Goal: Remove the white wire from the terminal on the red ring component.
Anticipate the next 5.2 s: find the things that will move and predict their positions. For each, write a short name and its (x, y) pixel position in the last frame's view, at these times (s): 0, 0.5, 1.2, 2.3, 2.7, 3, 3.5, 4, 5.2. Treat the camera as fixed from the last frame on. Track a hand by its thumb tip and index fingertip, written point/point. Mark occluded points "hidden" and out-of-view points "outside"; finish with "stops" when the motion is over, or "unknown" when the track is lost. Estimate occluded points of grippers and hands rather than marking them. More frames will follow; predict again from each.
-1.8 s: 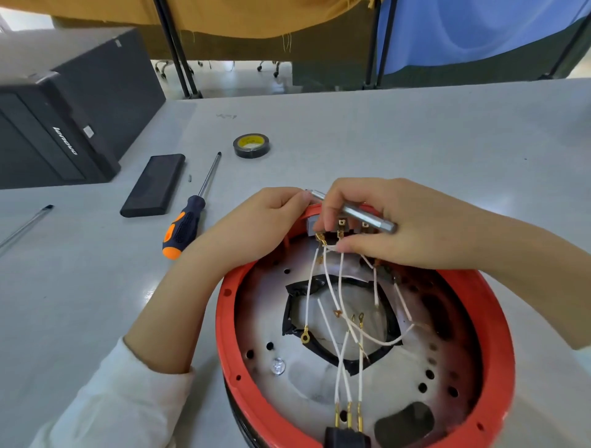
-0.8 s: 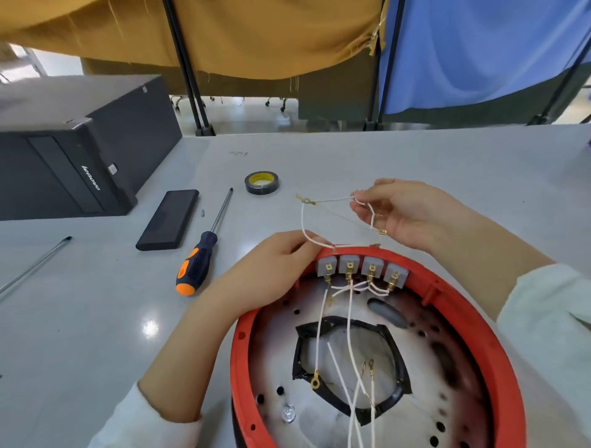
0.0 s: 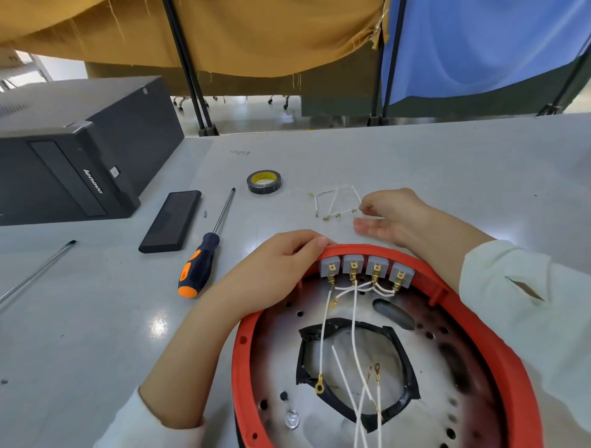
round metal cooker base with red ring: (384, 379) (381, 379) (360, 375) (380, 378) (379, 378) (379, 378) (382, 378) stops
slim silver precision screwdriver: hidden (368, 179) (370, 210) (392, 227) (392, 226) (390, 226) (399, 224) (384, 237) (377, 230)
left hand: (325, 236)/(341, 253) (328, 237)/(342, 253) (312, 234)/(318, 253) (324, 243)/(342, 244) (323, 244)/(342, 244) (325, 245)/(345, 243) (327, 244)/(346, 243) (327, 244)/(343, 240) (329, 246)/(347, 245)
right hand: (361, 213)/(363, 204) (342, 192)/(353, 164) (344, 189)/(337, 221) (360, 221)/(389, 229) (357, 214)/(392, 228) (352, 212)/(396, 229) (355, 207)/(402, 228) (355, 224)/(385, 239) (354, 222)/(376, 233)

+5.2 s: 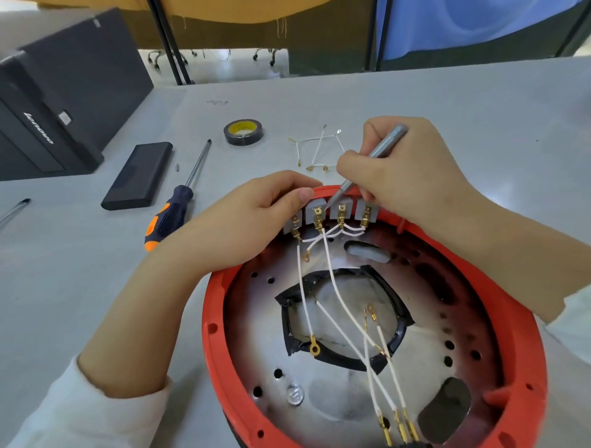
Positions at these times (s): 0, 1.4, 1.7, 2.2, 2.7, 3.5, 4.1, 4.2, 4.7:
slim silver precision screwdriver: (366, 168) (361, 173) (361, 175) (348, 164) (360, 157) (381, 192) (364, 112) (361, 117) (361, 105)
long white wire with brass terminals: (340, 297) (340, 297) (340, 297) (340, 297) (340, 297) (361, 285) (319, 150) (315, 158) (298, 162)
right hand: (340, 161)/(365, 170) (335, 158)/(366, 174) (332, 165)/(362, 177) (326, 165)/(348, 171) (316, 135)/(336, 148) (319, 231)/(351, 215) (329, 141)/(335, 142) (329, 145)/(333, 146) (326, 90)/(319, 127)

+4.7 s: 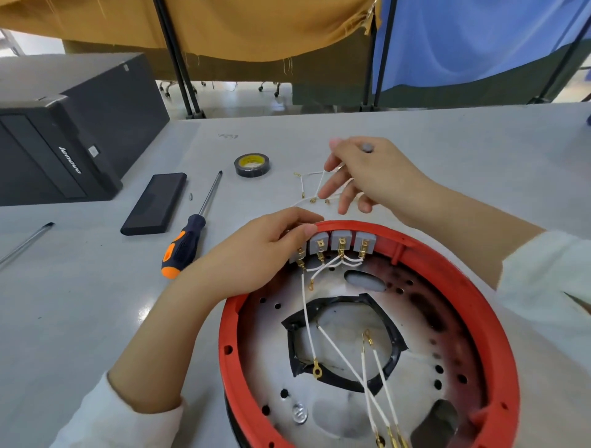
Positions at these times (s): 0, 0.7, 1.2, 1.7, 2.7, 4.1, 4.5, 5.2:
round metal cooker base with red ring: (368, 351) (354, 349) (350, 355) (349, 355) (354, 351) (358, 346) stops
slim silver precision screwdriver: (360, 152) (368, 186) (372, 217) (375, 215) (369, 222) (364, 209) stops
left hand: (316, 221)/(332, 221) (307, 221)/(325, 212) (310, 222)/(316, 229) (310, 223)/(316, 226) (317, 223)/(322, 216) stops
right hand: (330, 139)/(323, 169) (341, 148)/(321, 202) (330, 193)/(373, 221) (348, 212)/(374, 220) (333, 215)/(362, 225) (332, 202)/(356, 214) (332, 208)/(352, 215) (334, 203)/(355, 213)

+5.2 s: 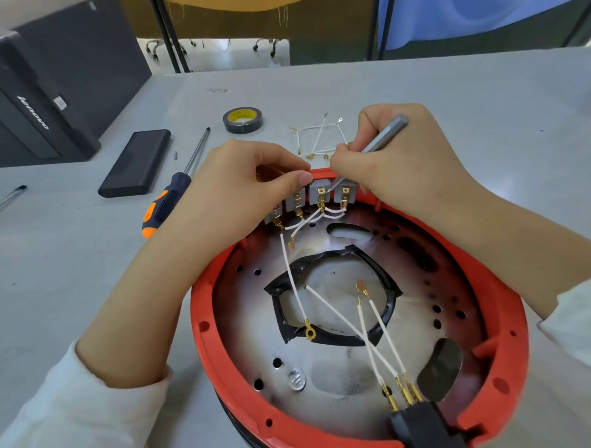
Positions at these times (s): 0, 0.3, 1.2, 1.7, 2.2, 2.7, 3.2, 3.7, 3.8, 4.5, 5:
round metal cooker base with red ring: (358, 307) (359, 306) (361, 306) (360, 306) (360, 306) (360, 306) (358, 306) (357, 306) (354, 305) (376, 318) (360, 320)
slim silver precision screwdriver: (368, 153) (363, 150) (364, 149) (363, 148) (357, 145) (351, 142) (344, 143) (341, 157) (345, 149) (361, 148) (370, 150)
short white jumper wire with brass terminals: (315, 214) (315, 214) (315, 214) (315, 214) (315, 214) (315, 214) (318, 222) (328, 229) (321, 224) (306, 243) (306, 243)
left hand: (311, 170)/(317, 167) (311, 172)/(316, 168) (311, 172)/(317, 167) (312, 171)/(316, 168) (312, 169)/(317, 168) (310, 169)/(315, 168) (311, 170)/(315, 170) (311, 170)/(316, 170) (313, 171)/(316, 170) (303, 178)/(300, 175) (316, 178)/(321, 178)
right hand: (333, 150)/(357, 159) (335, 154)/(353, 160) (331, 152)/(357, 158) (333, 149)/(358, 156) (316, 133)/(347, 153) (324, 131)/(354, 147) (319, 137)/(348, 143) (314, 149)/(348, 156) (316, 141)/(351, 150) (322, 131)/(361, 149) (338, 138)/(363, 153)

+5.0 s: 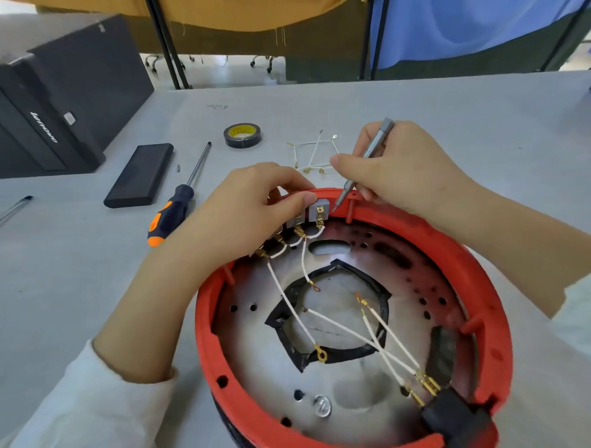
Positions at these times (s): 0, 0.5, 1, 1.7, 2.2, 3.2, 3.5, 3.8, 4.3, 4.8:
slim silver precision screwdriver: (362, 166) (361, 175) (356, 178) (358, 174) (355, 169) (346, 165) (353, 165) (384, 168) (364, 243) (404, 134)
short white jumper wire with brass terminals: (304, 251) (304, 251) (304, 251) (304, 251) (304, 251) (325, 261) (332, 264) (332, 264) (334, 268) (348, 149)
right hand: (332, 155)/(356, 169) (329, 161)/(365, 179) (328, 169)/(360, 181) (334, 168)/(358, 178) (327, 166)/(349, 178) (328, 168)/(352, 168) (328, 159)/(350, 167) (325, 160)/(323, 198) (333, 268)/(315, 237) (358, 149)/(364, 158)

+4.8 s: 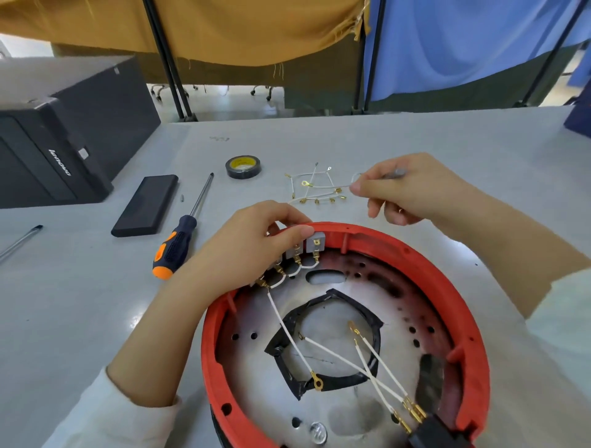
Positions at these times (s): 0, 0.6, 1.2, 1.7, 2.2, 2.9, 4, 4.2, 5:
round metal cooker base with red ring: (344, 349) (351, 346) (341, 355) (348, 347) (354, 338) (352, 335) (348, 331) stops
slim silver precision screwdriver: (390, 175) (344, 182) (356, 200) (348, 213) (356, 192) (337, 216) (338, 215) (335, 213) (327, 201)
short white jumper wire with brass terminals: (340, 187) (318, 192) (315, 194) (315, 194) hidden hidden hidden hidden hidden
left hand: (311, 222)/(313, 222) (312, 223)/(317, 224) (303, 225)/(303, 228) (311, 224)/(307, 207) (308, 223)/(319, 218) (303, 216)/(309, 224) (311, 213)/(316, 220) (312, 212)/(318, 221) (305, 212)/(314, 220)
right hand: (350, 187)/(355, 194) (335, 190)/(331, 198) (326, 194)/(319, 199) (314, 229)/(317, 218) (346, 146)/(315, 196) (306, 192)/(340, 214) (311, 211)/(338, 215) (306, 213)/(334, 214) (301, 211)/(327, 208)

